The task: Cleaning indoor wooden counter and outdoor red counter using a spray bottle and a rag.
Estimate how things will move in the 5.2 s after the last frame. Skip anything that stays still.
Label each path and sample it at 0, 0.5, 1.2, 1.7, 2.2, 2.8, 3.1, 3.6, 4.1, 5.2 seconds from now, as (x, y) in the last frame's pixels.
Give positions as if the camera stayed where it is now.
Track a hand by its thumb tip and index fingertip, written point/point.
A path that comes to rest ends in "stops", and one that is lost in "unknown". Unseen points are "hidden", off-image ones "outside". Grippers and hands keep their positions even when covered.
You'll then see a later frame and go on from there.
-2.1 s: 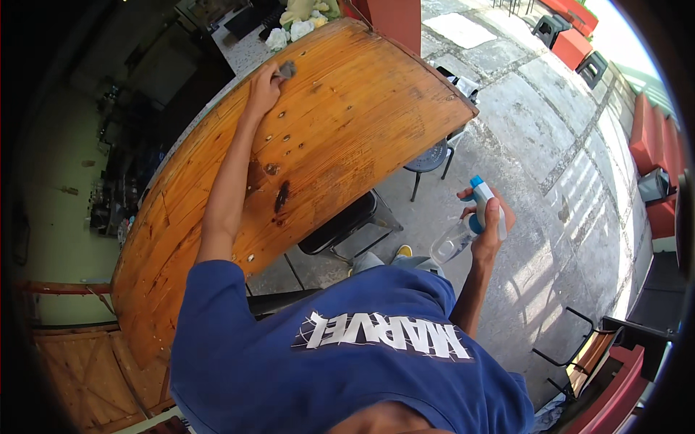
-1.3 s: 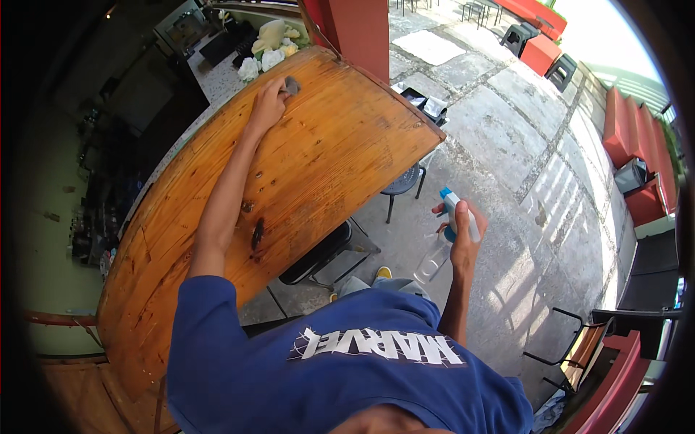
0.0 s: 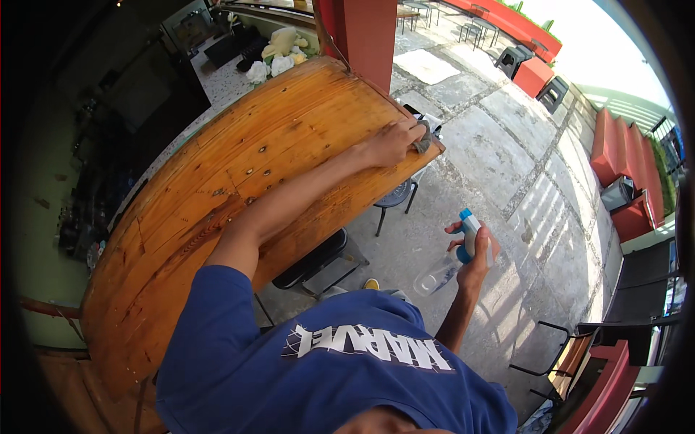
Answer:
gray cleaning rag: (421, 137) (426, 121) (221, 278) (192, 171) (343, 74) (338, 74) (314, 65) (316, 68) (239, 110) (160, 200)
clear spray bottle with blue and white nozzle: (454, 260) (439, 343) (321, 318) (367, 281) (396, 210) (406, 185) (400, 184) (403, 185) (408, 188) (369, 242)
left hand: (409, 133)/(409, 130) (424, 122)/(425, 110) (206, 280)/(208, 281) (180, 174)/(190, 165) (329, 70)/(339, 66) (326, 77)/(327, 73) (309, 66)/(313, 60) (309, 71)/(314, 64) (227, 116)/(237, 108) (153, 212)/(154, 202)
right hand: (488, 227)/(462, 222) (485, 328)/(467, 307) (340, 282)/(328, 276) (400, 243)/(378, 239) (423, 171)/(399, 178) (419, 141)/(396, 163) (412, 138)/(392, 160) (413, 140)/(394, 161) (420, 141)/(398, 158) (392, 181)/(373, 183)

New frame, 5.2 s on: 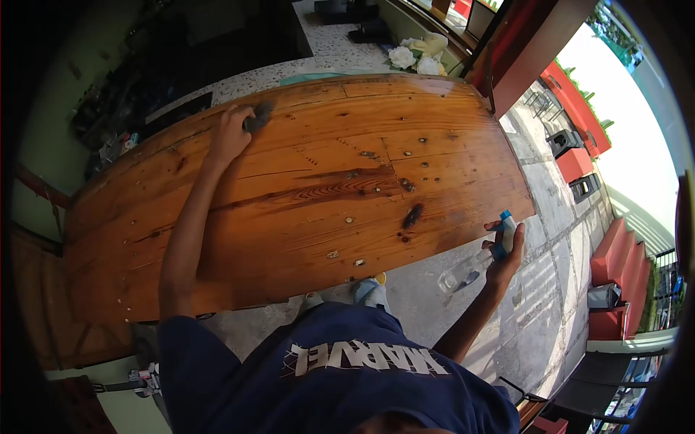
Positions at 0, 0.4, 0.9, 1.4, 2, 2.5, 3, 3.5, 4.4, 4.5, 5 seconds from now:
gray cleaning rag: (257, 118) (149, 165) (320, 109) (458, 127) (460, 103) (490, 161) (500, 207) (505, 175) (303, 227) (360, 254) (350, 368)
clear spray bottle with blue and white nozzle: (482, 260) (461, 271) (488, 258) (522, 235) (531, 238) (535, 247) (532, 257) (525, 260) (446, 343) (434, 366) outside
left hand: (242, 126)/(250, 116) (147, 175)/(147, 160) (307, 122)/(322, 107) (451, 139)/(468, 134) (450, 112)/(463, 106) (474, 159)/(493, 162) (490, 212)/(506, 210) (501, 185)/(514, 181) (311, 244)/(317, 224) (360, 267)/(370, 254) (338, 353)/(351, 350)
right hand: (525, 226)/(502, 218) (509, 236)/(482, 229) (521, 230)/(497, 227) (544, 209)/(520, 206) (550, 214)/(524, 213) (554, 228)/(531, 223) (551, 237)/(530, 234) (545, 238)/(526, 234) (470, 311)/(446, 307) (455, 337)/(431, 332) outside/(439, 419)

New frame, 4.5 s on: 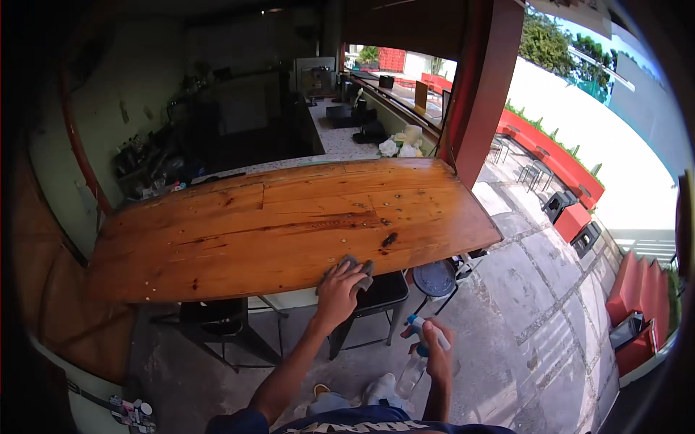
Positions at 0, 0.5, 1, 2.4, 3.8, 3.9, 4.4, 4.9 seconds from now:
gray cleaning rag: (352, 273) (345, 399) outside (154, 331) (148, 347) (146, 344) (144, 335) (138, 335)
clear spray bottle with blue and white nozzle: (418, 358) (428, 429) outside (218, 355) (193, 370) (191, 368) (179, 334) (168, 336)
black metal stool with low backrest: (215, 318) (215, 318) (215, 318) (199, 318) (181, 332) (179, 329) (168, 315) (163, 319)
left hand: (352, 284)/(360, 274) (333, 379)/(346, 380) (328, 429)/(347, 431) (156, 335)/(154, 322) (147, 343)/(146, 342) (144, 340)/(144, 339) (140, 326)/(141, 323) (132, 323)/(132, 321)
right hand: (430, 320)/(412, 328) (448, 404)/(424, 393) outside (202, 334)/(207, 330) (185, 373)/(189, 369) (183, 368)/(187, 364) (172, 339)/(175, 333) (159, 337)/(166, 333)

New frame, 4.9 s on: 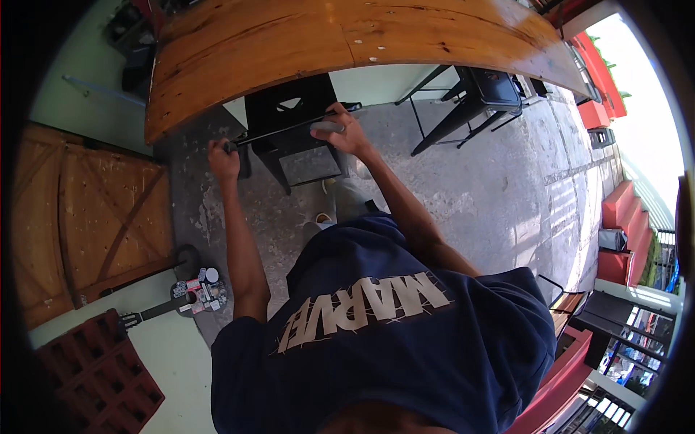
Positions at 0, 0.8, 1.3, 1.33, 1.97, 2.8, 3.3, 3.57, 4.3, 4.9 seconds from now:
gray cleaning rag: (241, 158) (456, 210) (463, 149) (462, 144) (460, 107) (460, 124) (475, 129) (470, 140) (474, 133) (491, 125)
clear spray bottle with blue and white nozzle: (329, 129) (526, 224) (543, 164) (542, 160) (516, 121) (518, 130) (527, 121) (536, 125) (535, 132) (530, 126)
black metal stool with low backrest: (292, 117) (327, 125) stops
black backless square metal stool: (491, 90) (491, 90) (491, 90) (491, 90) (487, 112) (489, 122) (497, 113) (505, 110) (511, 106) (511, 106)
left hand: (229, 145)/(230, 141) (464, 200)/(466, 197) (470, 133)/(465, 135) (468, 129)/(464, 130) (463, 99)/(448, 102) (476, 112)/(456, 123) (485, 114)/(467, 125) (476, 132)/(466, 135) (474, 127)/(465, 127) (497, 134)/(499, 113)
right hand: (315, 134)/(319, 127) (537, 198)/(529, 198) (551, 145)/(542, 145) (549, 140)/(540, 141) (511, 88)/(500, 89) (516, 111)/(510, 109) (525, 107)/(518, 109) (531, 119)/(529, 121) (530, 125)/(529, 128) (526, 115)/(520, 114)

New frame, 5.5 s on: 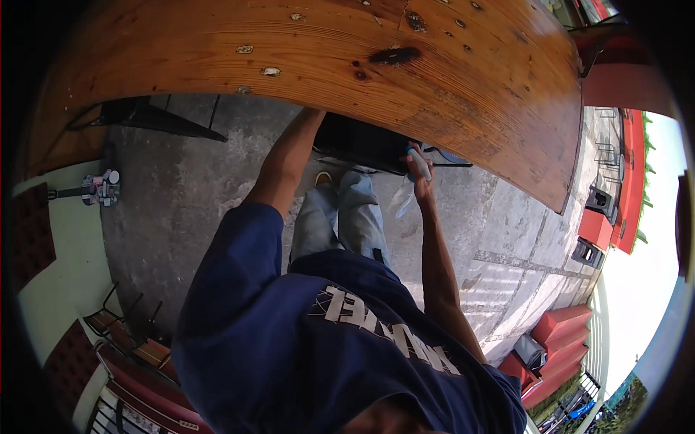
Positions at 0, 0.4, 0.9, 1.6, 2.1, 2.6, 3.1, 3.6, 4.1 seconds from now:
gray cleaning rag: (337, 150) (344, 154) (354, 134) (363, 143) (370, 150) (391, 140) (399, 146) (404, 139) (378, 160)
clear spray bottle with blue and white nozzle: (412, 179) (414, 182) (410, 182) (394, 188) (390, 194) (377, 204) (380, 198) (355, 240) (335, 256)
black backless square metal stool: (363, 139) (369, 139) (375, 147) (389, 141) (382, 130) (385, 135) (392, 138) (383, 141) (383, 141)
left hand: (356, 91)/(357, 73) (355, 176)/(365, 153) (367, 144)/(379, 124) (389, 101)/(413, 93) (353, 173)/(389, 167) (376, 149)/(409, 153) (388, 152)/(419, 154) (394, 144)/(423, 145) (362, 157)/(395, 173)
right hand: (406, 157)/(403, 152) (409, 155)/(408, 144) (412, 152)/(408, 142) (401, 167)/(403, 155) (398, 169)/(408, 155) (387, 177)/(386, 175) (384, 182)/(382, 181) (372, 229)/(370, 221) (359, 252)/(357, 242)

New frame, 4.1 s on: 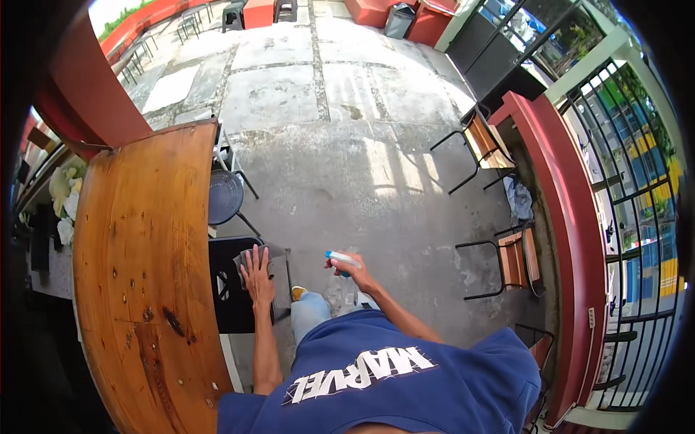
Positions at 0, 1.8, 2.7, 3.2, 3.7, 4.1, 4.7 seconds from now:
gray cleaning rag: (262, 266) (481, 241) (523, 199) (535, 163) (541, 171) (545, 162) (545, 161)
clear spray bottle with blue and white nozzle: (346, 277) (503, 290) (545, 225) (559, 201) (562, 196) (565, 189) (563, 173)
left hand: (265, 279)/(265, 249) (486, 229)/(479, 234) (526, 192)/(520, 197) (538, 157)/(532, 161) (544, 166)/(538, 169) (547, 157)/(543, 161) (548, 156)/(543, 160)
right hand: (335, 260)/(329, 262) (511, 277)/(506, 276) (547, 215)/(545, 218) (562, 194)/(560, 197) (564, 189)/(562, 194) (566, 182)/(564, 186) (563, 165)/(561, 168)

